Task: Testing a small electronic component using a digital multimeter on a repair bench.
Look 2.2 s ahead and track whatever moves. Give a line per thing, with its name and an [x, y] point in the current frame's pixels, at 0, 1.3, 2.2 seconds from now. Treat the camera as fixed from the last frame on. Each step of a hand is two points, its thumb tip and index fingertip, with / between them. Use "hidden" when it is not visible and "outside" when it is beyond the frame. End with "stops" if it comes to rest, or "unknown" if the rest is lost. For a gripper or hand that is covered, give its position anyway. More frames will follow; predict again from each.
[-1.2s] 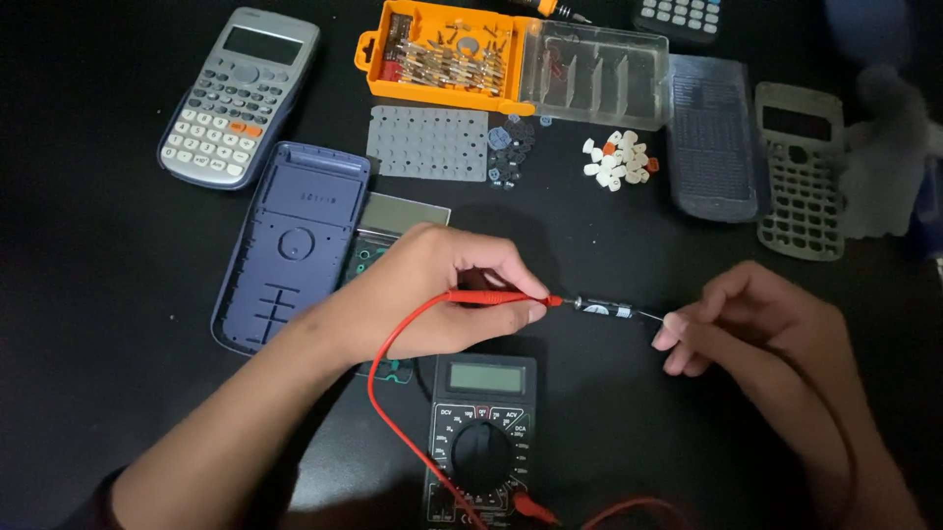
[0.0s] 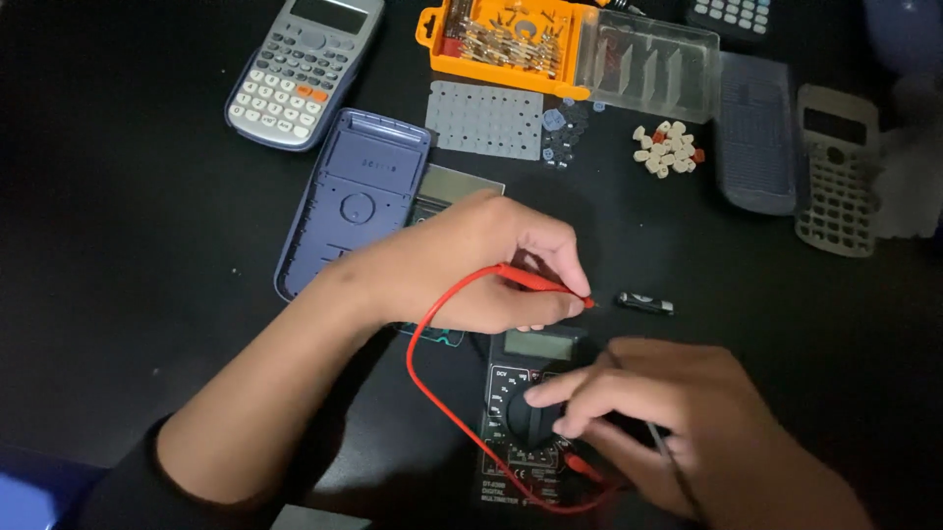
black multimeter probe: [631, 390] [656, 365] [618, 442]
right hand: [567, 427]/[573, 432] [538, 416]/[614, 433] [524, 409]/[559, 512]

